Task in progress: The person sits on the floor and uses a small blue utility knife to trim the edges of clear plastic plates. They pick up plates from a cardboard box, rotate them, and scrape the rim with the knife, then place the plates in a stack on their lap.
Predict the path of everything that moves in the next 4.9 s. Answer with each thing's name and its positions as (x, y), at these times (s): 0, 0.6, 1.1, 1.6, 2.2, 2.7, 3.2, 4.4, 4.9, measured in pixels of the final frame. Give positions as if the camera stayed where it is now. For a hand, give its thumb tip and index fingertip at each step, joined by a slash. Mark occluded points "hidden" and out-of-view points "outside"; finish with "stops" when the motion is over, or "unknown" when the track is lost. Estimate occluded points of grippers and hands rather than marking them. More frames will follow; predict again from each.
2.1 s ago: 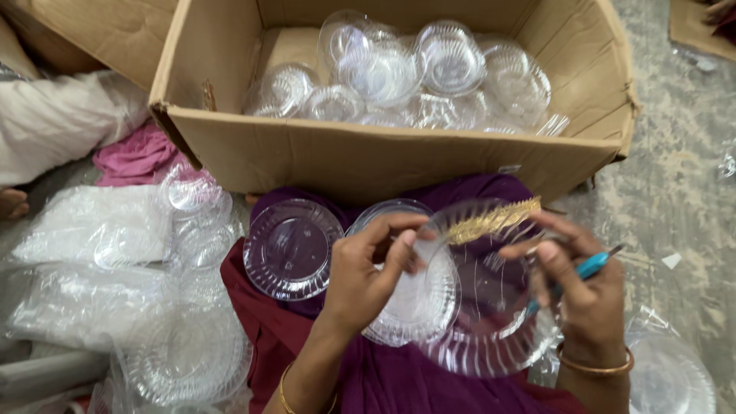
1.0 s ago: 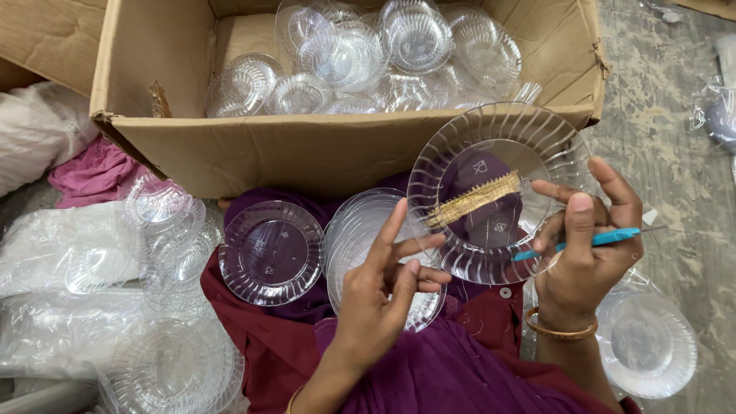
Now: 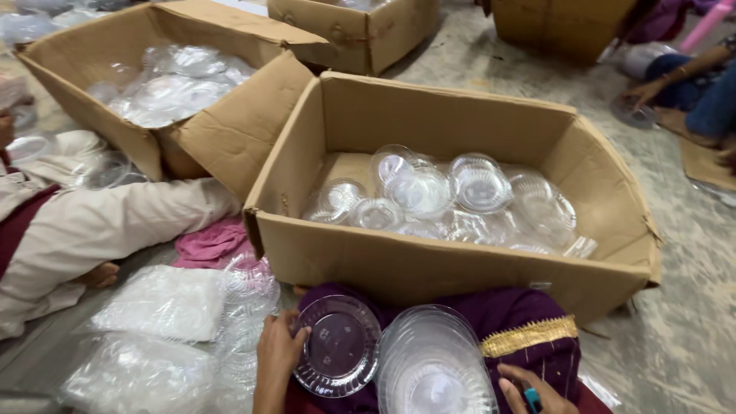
blue utility knife: (532, 398) (524, 363) (594, 358) (597, 384) (563, 346) (545, 223) (543, 241) (530, 348) (615, 339)
clear plastic plate: (336, 345) (421, 310) (473, 296) (492, 333) (440, 394) stops
stack of clear plastic plates: hidden hidden hidden hidden (522, 263) (522, 263) (531, 265) (450, 353) (445, 349)
left hand: (308, 326)/(295, 311) (356, 302)/(355, 285) (397, 319)/(396, 273) (361, 303)/(361, 270) (393, 219)/(391, 211) (403, 246)/(396, 229) (407, 252)/(402, 226) (397, 338)/(406, 309) (406, 329)/(408, 297)
right hand: (504, 372)/(505, 363) (496, 343)/(485, 318) (554, 319)/(544, 310) (558, 345)/(547, 335) (536, 340)/(531, 328) (515, 230)/(510, 226) (531, 261)/(519, 249) (486, 342)/(505, 321) (575, 318)/(577, 309)

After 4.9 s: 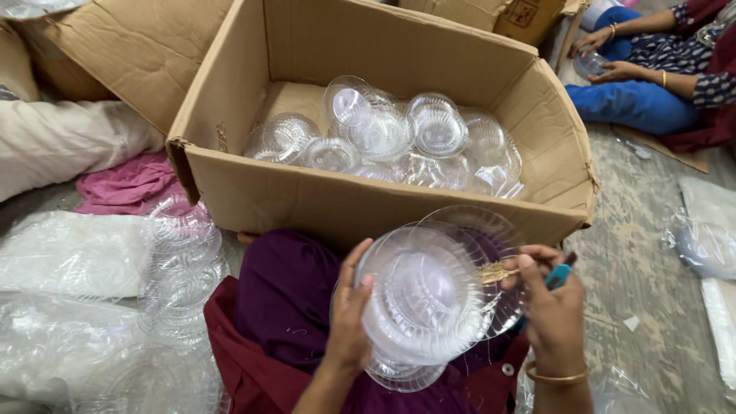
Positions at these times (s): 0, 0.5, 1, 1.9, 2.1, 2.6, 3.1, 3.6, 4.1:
blue utility knife: (557, 276) (552, 289) (565, 294) (570, 308) (568, 310) (480, 321) (520, 306) (525, 317) (546, 321)
stack of clear plastic plates: (416, 296) (263, 285) (285, 306) (290, 309) stops
clear plastic plate: (471, 271) (456, 233) (462, 237) (467, 248) (467, 253) (411, 336) stops
clear plastic plate: hidden hidden hidden (263, 277) (254, 270) (320, 259) (466, 262) (464, 254) (449, 251)
left hand: (370, 276)/(370, 243) (225, 279)/(219, 237) (263, 290)/(257, 255) (232, 264)/(224, 240) (211, 262)/(210, 239) (261, 246)/(259, 224) (401, 270)/(397, 229) (386, 259)/(383, 258) (365, 259)/(362, 256)
right hand: (525, 259)/(526, 250) (517, 262)/(519, 243) (533, 263)/(529, 246) (536, 274)/(532, 255) (535, 276)/(533, 257) (451, 312)/(449, 294) (501, 277)/(488, 266) (509, 282)/(487, 275) (529, 283)/(504, 276)

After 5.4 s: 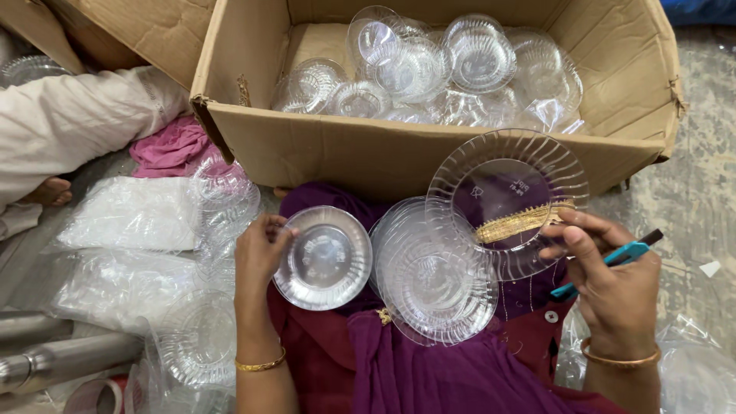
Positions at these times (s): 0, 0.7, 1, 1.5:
blue utility knife: (612, 260) (543, 253) (595, 241) (596, 246)
clear plastic plate: (507, 205) (437, 286) stops
clear plastic plate: (323, 256) (461, 234) (519, 190) (486, 205)
left hand: (293, 231)/(279, 224) (400, 198)/(402, 167) (449, 230)/(431, 179) (406, 220)/(403, 195)
right hand: (569, 231)/(565, 215) (502, 237)/(489, 226) (567, 199)/(553, 199) (556, 214)/(545, 205)

